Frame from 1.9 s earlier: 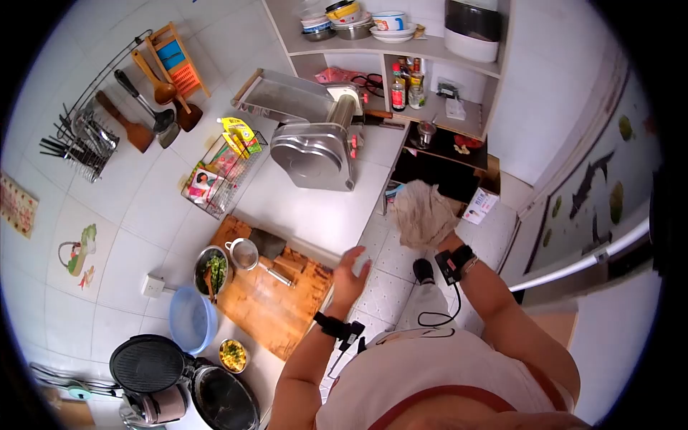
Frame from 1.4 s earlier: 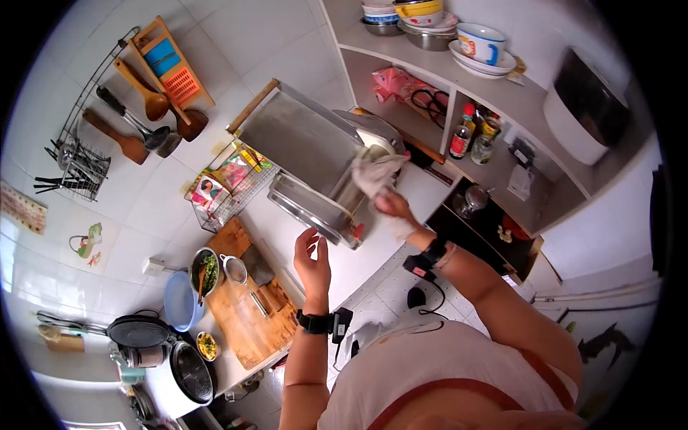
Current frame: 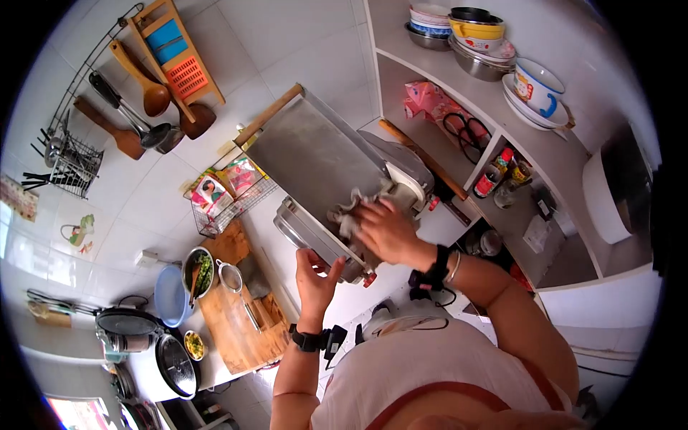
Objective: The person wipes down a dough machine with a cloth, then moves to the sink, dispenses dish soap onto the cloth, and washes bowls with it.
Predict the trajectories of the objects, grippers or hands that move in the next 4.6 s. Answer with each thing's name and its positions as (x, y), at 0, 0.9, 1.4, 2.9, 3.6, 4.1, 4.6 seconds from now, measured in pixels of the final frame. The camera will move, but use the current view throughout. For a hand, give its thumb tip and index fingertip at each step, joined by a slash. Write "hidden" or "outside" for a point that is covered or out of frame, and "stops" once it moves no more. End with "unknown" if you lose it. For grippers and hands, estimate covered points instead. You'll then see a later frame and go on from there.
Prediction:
beige cleaning cloth: (365, 211) (289, 139) (305, 154) (333, 177) (335, 162) (300, 148) (294, 160)
left hand: (341, 258)/(319, 259) (339, 251)/(292, 236) (340, 253)/(292, 239) (339, 252)/(297, 238) (287, 214)/(268, 211) (287, 188)/(286, 188) (286, 187)/(281, 181)
right hand: (360, 235)/(357, 221) (282, 175)/(265, 157) (306, 197)/(286, 180) (343, 218)/(333, 202) (348, 169)/(332, 161) (304, 183)/(283, 174) (313, 189)/(297, 184)

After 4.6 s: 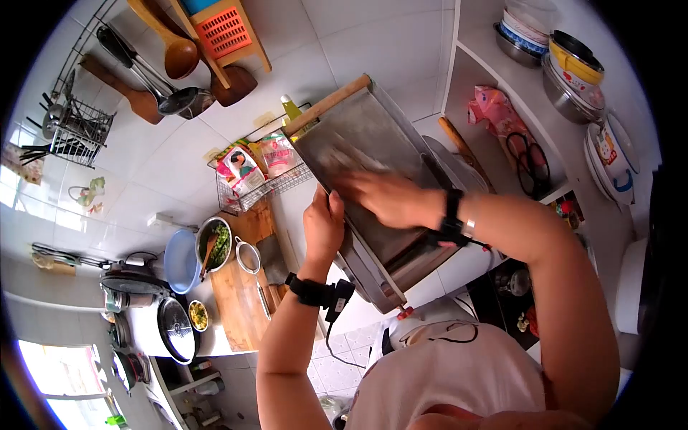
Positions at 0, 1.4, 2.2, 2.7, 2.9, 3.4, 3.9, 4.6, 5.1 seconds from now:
beige cleaning cloth: (350, 161) (361, 124) (372, 132) (368, 124) (359, 116) (359, 135) (362, 123) (358, 97) (376, 181)
right hand: (367, 203)/(347, 191) (363, 157)/(351, 129) (380, 154)/(369, 124) (372, 143)/(368, 113) (340, 148)/(330, 122) (359, 129)/(343, 114) (342, 97)/(336, 90) (366, 96)/(351, 81) (374, 221)/(351, 207)

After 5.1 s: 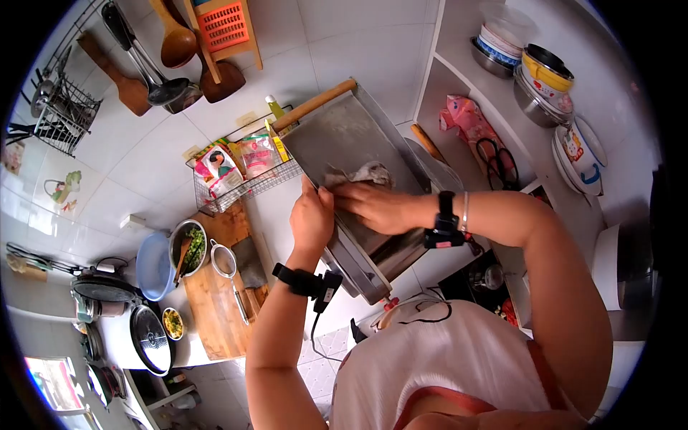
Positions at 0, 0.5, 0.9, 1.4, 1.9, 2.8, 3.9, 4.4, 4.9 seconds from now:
beige cleaning cloth: (361, 176) (417, 187) (367, 117) (415, 151) (389, 131) hidden (455, 245) (456, 184) (438, 183)
left hand: (323, 190)/(310, 173) (323, 190)/(312, 173) (323, 190)/(309, 174) (323, 189)/(307, 178) (317, 191)/(302, 180) (324, 239)/(281, 216) (317, 249)/(286, 225) (371, 277)/(348, 241) (371, 281)/(336, 253)
right hand: (359, 214)/(337, 201) (425, 221)/(412, 219) (361, 138)/(360, 133) (412, 193)/(411, 190) (378, 157)/(376, 155) (318, 205)/(312, 205) (457, 236)/(452, 234) (466, 187)/(464, 171) (439, 182)/(431, 164)

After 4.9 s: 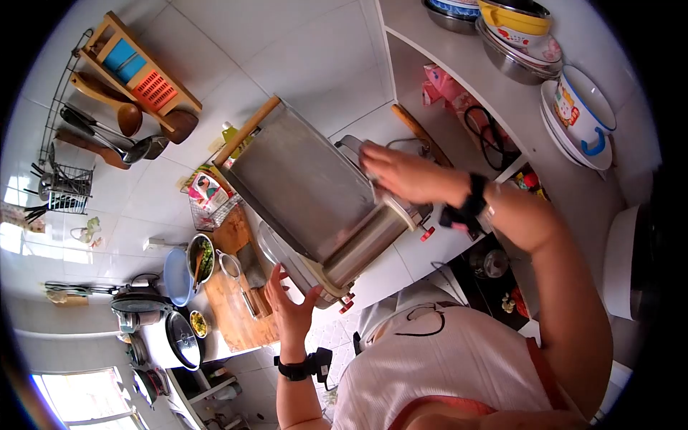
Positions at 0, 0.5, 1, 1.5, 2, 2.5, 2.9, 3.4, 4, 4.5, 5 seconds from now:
beige cleaning cloth: (378, 183) (382, 286) (265, 335) (257, 318) (295, 276) (251, 235) (269, 232) (269, 217) (263, 213) (257, 220) (264, 209)
left hand: (319, 288)/(280, 265) (310, 296)/(292, 273) (237, 323)/(247, 319) (241, 316)/(259, 310) (322, 290)/(309, 275) (279, 245)/(266, 226) (260, 230)/(261, 215) (261, 220)/(274, 208) (270, 223)/(268, 211) (261, 212)/(260, 208) (263, 222)/(264, 215)
right hand: (380, 182)/(367, 164) (393, 269)/(378, 257) (264, 320)/(258, 311) (268, 357)/(256, 346) (404, 293)/(400, 289) (329, 287)/(317, 281) (304, 285)/(290, 247) (302, 284)/(308, 250) (306, 285)/(324, 260) (303, 283)/(323, 261) (305, 278)/(326, 262)

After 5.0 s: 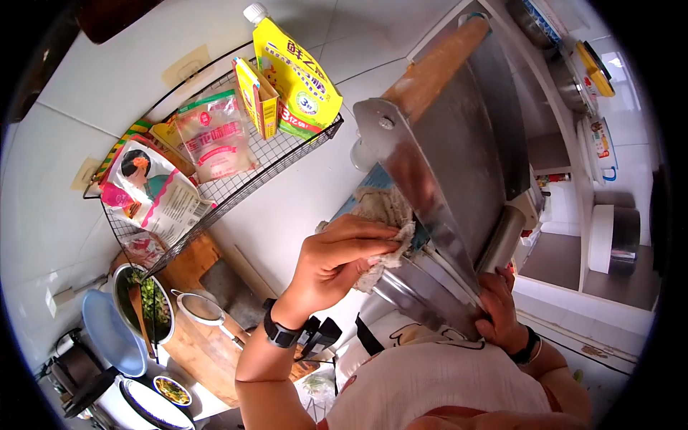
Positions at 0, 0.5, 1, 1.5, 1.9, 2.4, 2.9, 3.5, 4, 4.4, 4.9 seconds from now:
beige cleaning cloth: (382, 228) (380, 228) (373, 234) (370, 227) (379, 243) (370, 245) (354, 234) (392, 255) (326, 232) (335, 258) (329, 257)
left hand: (386, 257)/(399, 244) (392, 276)/(402, 266) (387, 291)/(405, 274) (391, 266)/(390, 249) (381, 225)/(382, 215) (381, 211)/(382, 207) (379, 258)/(384, 227) (407, 309)/(410, 286) (327, 238)/(335, 226) (354, 284)/(364, 259) (333, 268)/(345, 251)

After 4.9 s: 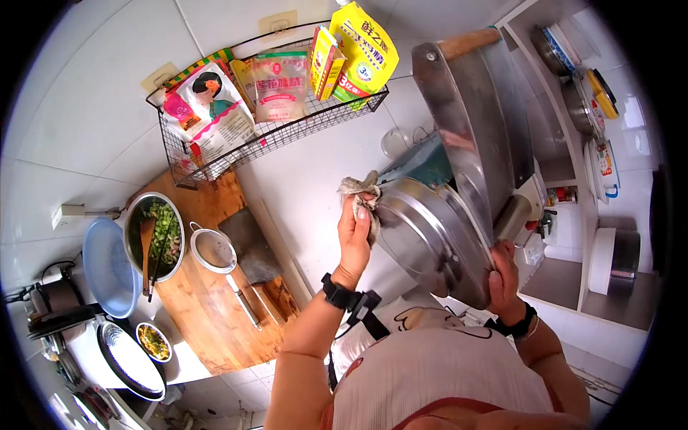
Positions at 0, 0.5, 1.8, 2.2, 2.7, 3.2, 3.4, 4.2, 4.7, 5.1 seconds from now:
beige cleaning cloth: (361, 198) (367, 198) (414, 242) (413, 231) (414, 212) (428, 272) (435, 286) (426, 284) (402, 303) (424, 233)
left hand: (364, 206)/(375, 198) (366, 205)/(380, 196) (421, 276)/(427, 279) (422, 272)/(436, 263) (419, 254)/(438, 243) (440, 304)/(450, 300) (436, 308)/(444, 305) (434, 307)/(438, 302) (394, 290)/(382, 274) (425, 242)/(415, 217)

